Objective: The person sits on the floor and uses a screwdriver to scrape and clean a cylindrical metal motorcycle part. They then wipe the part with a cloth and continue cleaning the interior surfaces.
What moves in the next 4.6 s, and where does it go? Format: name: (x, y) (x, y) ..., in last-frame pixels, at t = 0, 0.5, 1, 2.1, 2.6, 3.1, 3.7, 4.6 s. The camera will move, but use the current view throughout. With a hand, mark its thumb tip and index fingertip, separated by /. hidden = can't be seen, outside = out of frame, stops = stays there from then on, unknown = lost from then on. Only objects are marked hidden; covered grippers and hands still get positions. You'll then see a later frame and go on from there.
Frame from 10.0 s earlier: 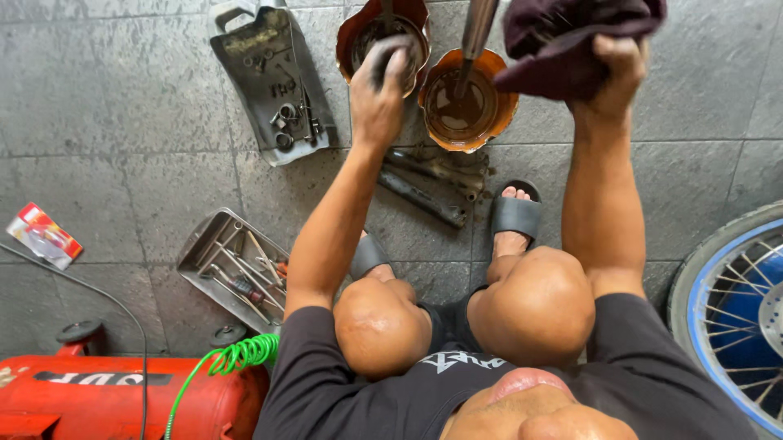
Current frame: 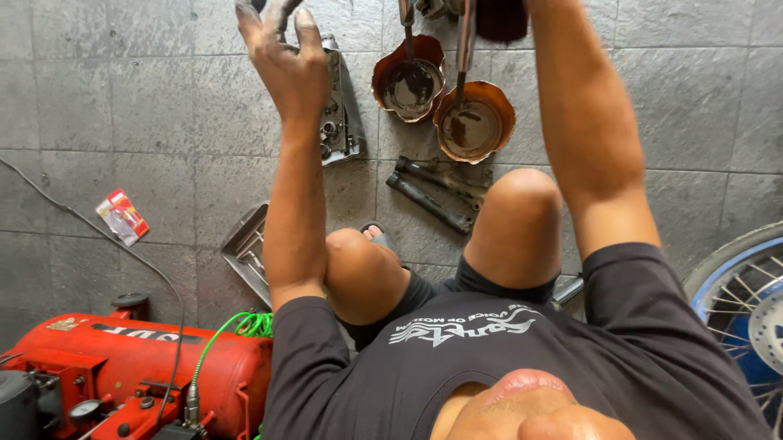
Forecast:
dark maroon cloth: hidden hidden (484, 97) (473, 137) (477, 146) (476, 186) (462, 157) hidden
left hand: (304, 14)/outside (318, 34)/(321, 24) (437, 55)/(441, 46) (468, 75)/(469, 69) (471, 91)/(463, 87) (461, 132)/(457, 131) (440, 117)/(447, 139) (391, 55)/(391, 61)

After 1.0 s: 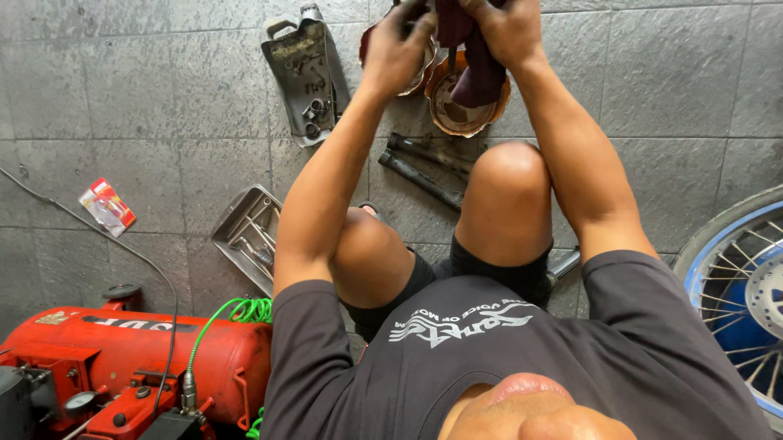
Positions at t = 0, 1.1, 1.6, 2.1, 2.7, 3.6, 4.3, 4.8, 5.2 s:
dark maroon cloth: (477, 59) (466, 105) (471, 114) (470, 158) (455, 127) hidden (459, 74) (464, 68) (494, 65)
left hand: (425, 13)/(429, 3) (459, 36)/(460, 30) (462, 54)/(455, 51) (454, 101)/(450, 101) (431, 84)/(439, 109) (377, 18)/(377, 26) unknown
right hand: (467, 1)/outside (469, 38)/(468, 35) (467, 52)/(466, 52) (458, 111)/(456, 115) (440, 122)/(445, 96) unknown

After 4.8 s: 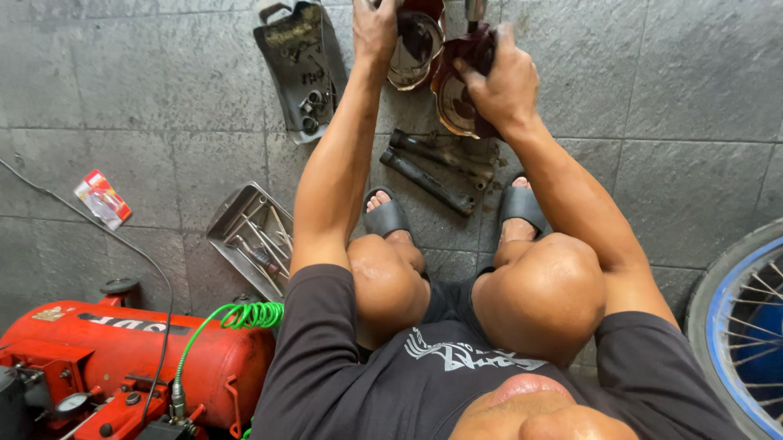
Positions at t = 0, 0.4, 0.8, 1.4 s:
dark maroon cloth: (472, 67) (507, 64) (508, 98) (474, 117)
left hand: outside (401, 36)/outside (405, 28)/(363, 2) (468, 100)/(454, 48)
right hand: (460, 61)/(491, 39) (495, 41)/(529, 28) (500, 67)/(529, 53) (497, 54)/(486, 47)

